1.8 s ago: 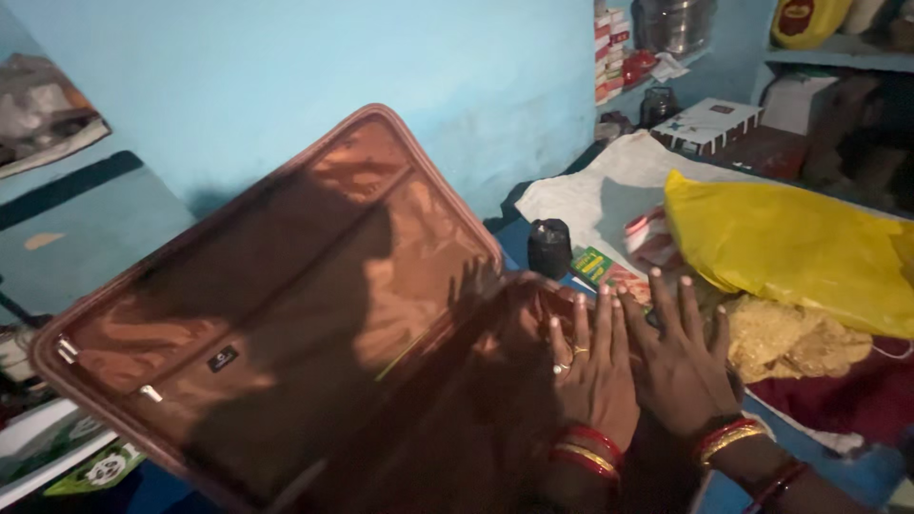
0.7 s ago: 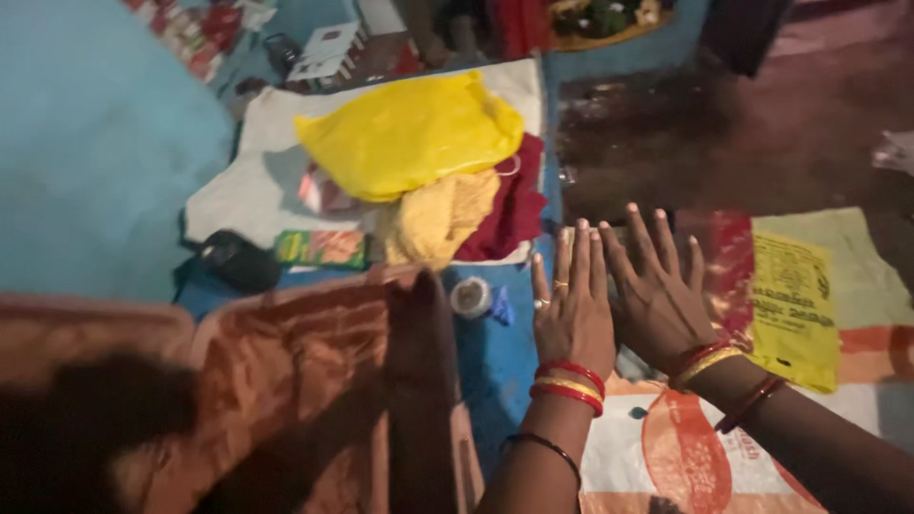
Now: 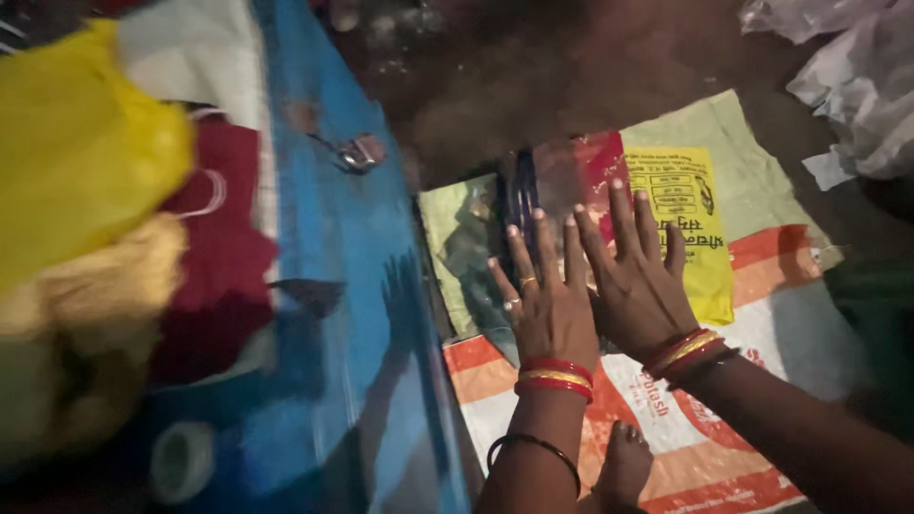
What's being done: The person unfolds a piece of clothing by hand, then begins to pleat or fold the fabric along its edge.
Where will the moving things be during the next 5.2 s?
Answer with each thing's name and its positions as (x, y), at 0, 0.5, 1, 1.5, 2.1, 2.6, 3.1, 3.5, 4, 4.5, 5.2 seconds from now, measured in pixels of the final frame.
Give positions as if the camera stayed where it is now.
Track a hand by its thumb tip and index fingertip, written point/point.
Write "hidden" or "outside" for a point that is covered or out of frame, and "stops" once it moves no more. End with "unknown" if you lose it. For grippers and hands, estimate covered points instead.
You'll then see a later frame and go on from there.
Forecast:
red and gold sari with blue border: (561, 193) (561, 193) (582, 190) (651, 45) outside hidden hidden hidden hidden hidden hidden
left hand: (574, 283)/(567, 216) (585, 276)/(582, 234) (583, 252)/(574, 246) (687, 156)/(688, 142) outside outside outside unknown
right hand: (579, 286)/(582, 211) (589, 283)/(589, 231) (600, 287)/(596, 241) (688, 163)/(695, 157) outside unknown

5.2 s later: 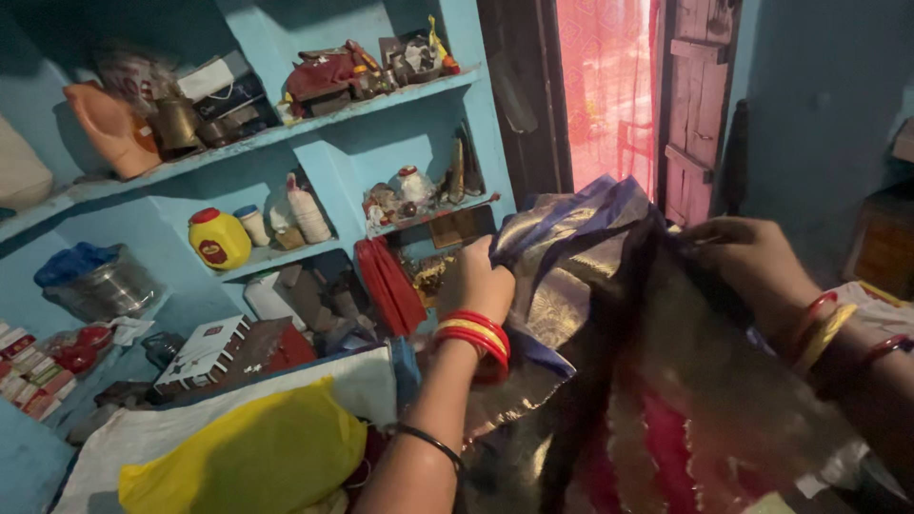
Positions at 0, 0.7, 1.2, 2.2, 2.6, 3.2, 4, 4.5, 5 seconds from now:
red and gold sari with blue border: (636, 364) (612, 364) (604, 377) (577, 375) (579, 371) (594, 373) (581, 384) (568, 342) (567, 302)
left hand: (498, 265)/(502, 249) (527, 266)/(534, 231) (539, 286)/(542, 252) (443, 279)/(455, 264) (453, 264)/(459, 268) (525, 290)/(445, 259) (525, 277)/(534, 272) (532, 175)/(534, 167) (509, 164)/(516, 145)
right hand: (695, 252)/(683, 239) (605, 270)/(626, 197) (599, 284)/(574, 257) (624, 278)/(614, 267) (626, 296)/(612, 258) (616, 310)/(596, 293) (586, 314)/(593, 288) (581, 220)/(571, 223) (598, 158)/(579, 143)

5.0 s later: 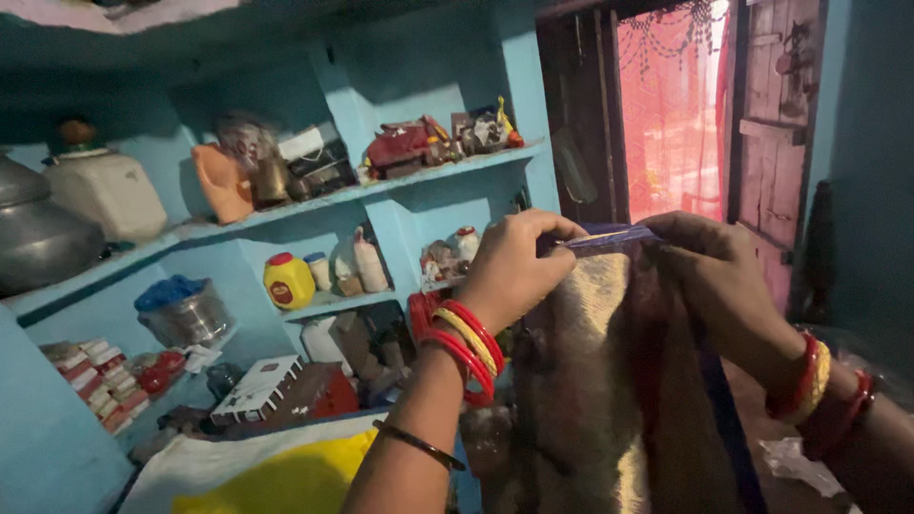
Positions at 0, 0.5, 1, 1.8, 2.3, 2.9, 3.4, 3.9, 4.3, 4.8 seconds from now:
red and gold sari with blue border: (621, 385) (599, 374) (620, 362) (638, 458) outside outside outside outside outside outside
left hand: (565, 253)/(571, 236) (581, 222)/(593, 211) (599, 252)/(593, 246) (605, 281)/(610, 271) (627, 363)/(622, 348) (647, 393)/(645, 384) (647, 365)/(648, 359) (683, 411)/(668, 387) (670, 401)/(665, 393) (628, 363)/(631, 363)
right hand: (650, 248)/(632, 234) (621, 251)/(608, 237) (618, 261)/(611, 260) (641, 321)/(628, 311) (672, 346)/(665, 354) (697, 390)/(686, 380) (691, 379)/(682, 386) (687, 398)/(682, 390) (693, 400)/(690, 392) (697, 440)/(682, 412)

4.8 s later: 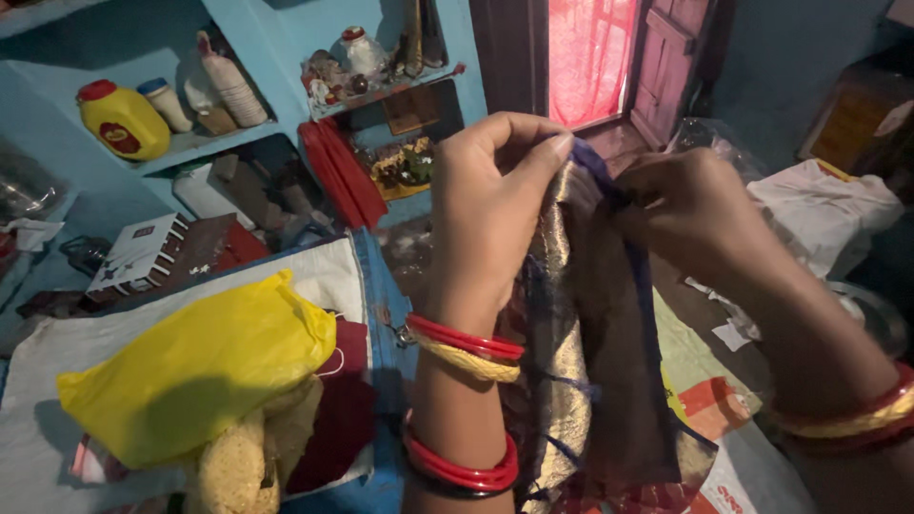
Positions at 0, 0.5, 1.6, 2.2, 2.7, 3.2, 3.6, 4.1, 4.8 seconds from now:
red and gold sari with blue border: (600, 350) (599, 335) (552, 285) (528, 273) (550, 217) (518, 263) (510, 275) (502, 298) (492, 303)
left hand: (565, 136)/(567, 137) (527, 126)/(523, 118) unknown
right hand: (625, 223)/(610, 196) (629, 196)/(605, 185) (605, 244)/(601, 225) (610, 256)/(606, 250) (746, 84)/(758, 85) (696, 123)/(693, 119) (684, 154)/(678, 145) (653, 194)/(640, 191) (631, 228)/(620, 222)

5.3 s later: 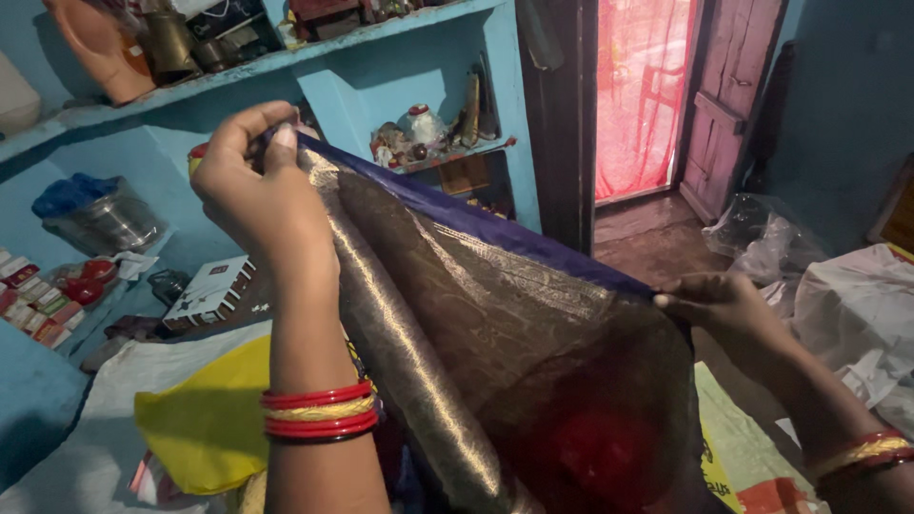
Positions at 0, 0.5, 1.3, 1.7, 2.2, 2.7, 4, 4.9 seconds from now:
red and gold sari with blue border: (521, 371) (526, 372) (525, 368) (518, 375) (526, 374) (543, 340) (590, 420) (594, 452)
left hand: (287, 134)/(285, 110) (299, 131)/(288, 115) (329, 146)/(321, 132) (327, 155)/(320, 141) (334, 153)/(326, 140) (306, 147)/(295, 124) (608, 278)/(597, 250) (569, 255)/(553, 252)
right hand: (668, 305)/(659, 303) (670, 317)/(652, 309) (656, 319)/(653, 327) (664, 321)/(658, 317) (655, 316)/(649, 316) (736, 244)/(724, 238) (599, 284)/(583, 263) (580, 326)/(575, 318)

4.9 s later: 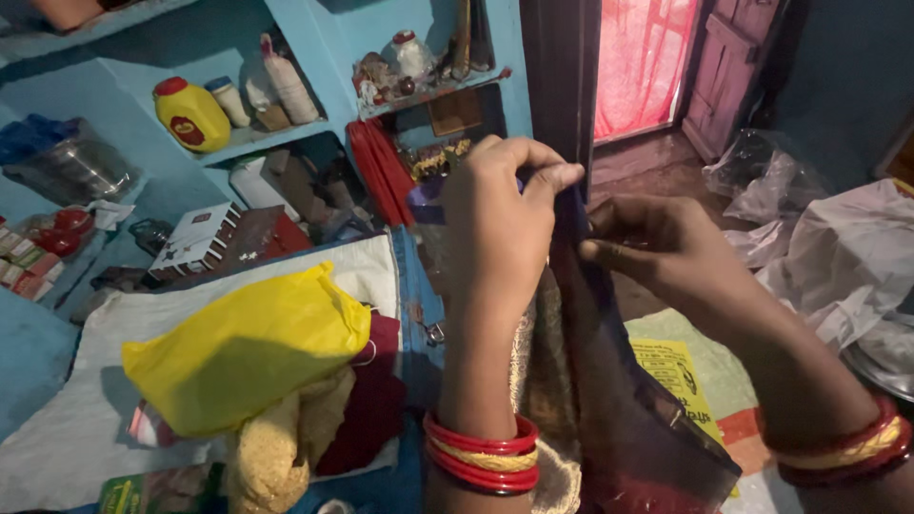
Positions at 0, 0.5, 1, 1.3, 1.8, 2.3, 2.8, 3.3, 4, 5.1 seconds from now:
red and gold sari with blue border: (600, 378) (595, 369) (589, 384) (577, 390) (549, 369) (558, 351) (541, 360) (524, 365) (534, 351) (589, 376)
left hand: (579, 169)/(559, 167) (524, 163)/(509, 166) (517, 164)/(506, 168) (498, 165)/(487, 166) (440, 165)/(433, 167) (333, 183)/(327, 186) (299, 186)/(293, 192) (298, 192)/(291, 196) (236, 198)/(227, 198) (537, 243)/(485, 201)
right hand: (586, 251)/(579, 243) (618, 254)/(611, 258) (588, 314)/(590, 312) (577, 355)/(594, 358) (605, 351)/(598, 360) (684, 266)/(664, 244) (658, 271)/(653, 256) (656, 287)/(651, 274) (684, 240)/(673, 239) (591, 263)/(578, 256)

